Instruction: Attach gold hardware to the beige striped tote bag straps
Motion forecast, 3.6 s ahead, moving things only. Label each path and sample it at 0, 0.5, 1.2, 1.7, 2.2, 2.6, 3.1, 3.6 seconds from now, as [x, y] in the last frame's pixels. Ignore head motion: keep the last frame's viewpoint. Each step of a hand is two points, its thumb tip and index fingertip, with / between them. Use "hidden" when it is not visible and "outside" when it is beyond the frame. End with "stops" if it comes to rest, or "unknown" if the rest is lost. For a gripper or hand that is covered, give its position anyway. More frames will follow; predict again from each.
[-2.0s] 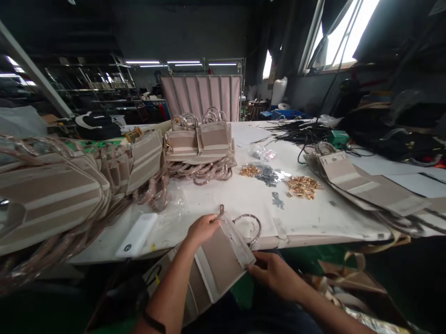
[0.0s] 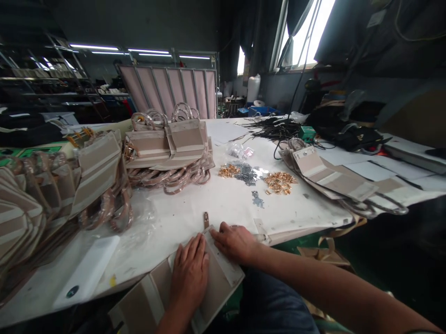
tan tote bag panel with striped backing and handle: [187, 289] [193, 279] [184, 287] [184, 295] [183, 301] [183, 303] [183, 301] [184, 296]
small silver backing plate: hidden hidden [260, 203] [237, 220] [205, 241] [208, 239] stops
left hand: [204, 256]/[204, 238] [205, 254]/[204, 236] [205, 255]/[205, 237] [205, 257]/[205, 239] [202, 250]/[202, 237] [202, 246]/[204, 238] [203, 245]/[205, 238] [204, 243]/[206, 239]
right hand: [215, 243]/[212, 234] [216, 242]/[212, 234] [261, 205]/[262, 203] [240, 216]/[240, 220] [209, 235]/[211, 237] [211, 236]/[214, 237] stops

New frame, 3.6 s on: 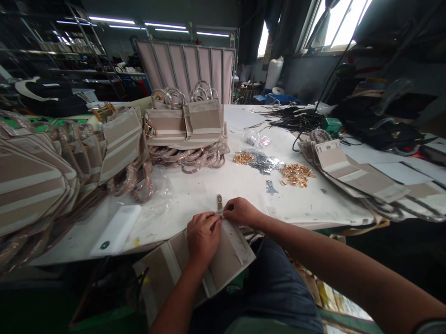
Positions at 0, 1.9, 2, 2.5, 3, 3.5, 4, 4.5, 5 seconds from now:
tan tote bag panel with striped backing and handle: [199, 262] [212, 241] [206, 241] [202, 250] [197, 260] [204, 262] [203, 262] [201, 262] [204, 260]
flat metal hand tool: hidden hidden [277, 180] [273, 198] [269, 220] [263, 253] [257, 238] [249, 220] [227, 203]
right hand: [226, 214]/[224, 214] [263, 175]/[262, 175] [263, 167]/[265, 166] unknown

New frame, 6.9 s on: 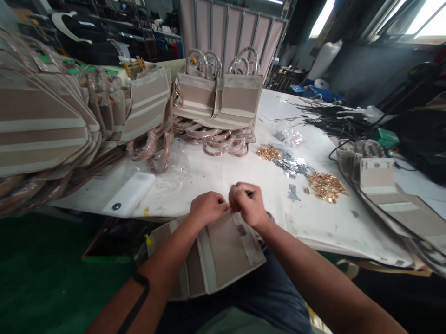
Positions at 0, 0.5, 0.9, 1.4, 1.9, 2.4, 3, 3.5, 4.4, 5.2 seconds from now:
flat metal hand tool: [237, 204] [247, 201] [243, 205] [244, 210] [261, 230] [257, 225] [258, 231] [253, 231] [243, 226] [252, 230]
left hand: [228, 207]/[225, 211] [229, 207]/[225, 210] [228, 207]/[225, 204] [247, 278]/[249, 241] [247, 278]/[246, 241] [244, 278]/[247, 241] [241, 277]/[246, 240] [239, 276]/[247, 240] [237, 278]/[246, 243] [238, 281]/[246, 241]
right hand: [234, 187]/[241, 206] [244, 182]/[250, 201] [236, 190]/[241, 207] [238, 187]/[243, 204] [276, 201]/[274, 214] [273, 194]/[272, 205] [268, 196]/[266, 209] [254, 198]/[258, 215] [231, 213]/[242, 230] [255, 208]/[261, 229]

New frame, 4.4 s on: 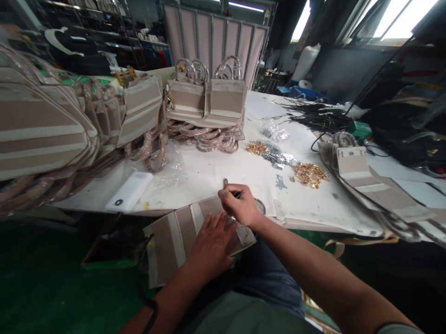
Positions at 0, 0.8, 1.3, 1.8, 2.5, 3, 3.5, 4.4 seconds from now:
tan tote bag panel with striped backing and handle: [201, 241] [200, 240] [193, 249] [167, 282] [206, 229] [217, 222] [220, 220] [229, 218]
right hand: [221, 192]/[231, 207] [240, 187]/[247, 205] unknown

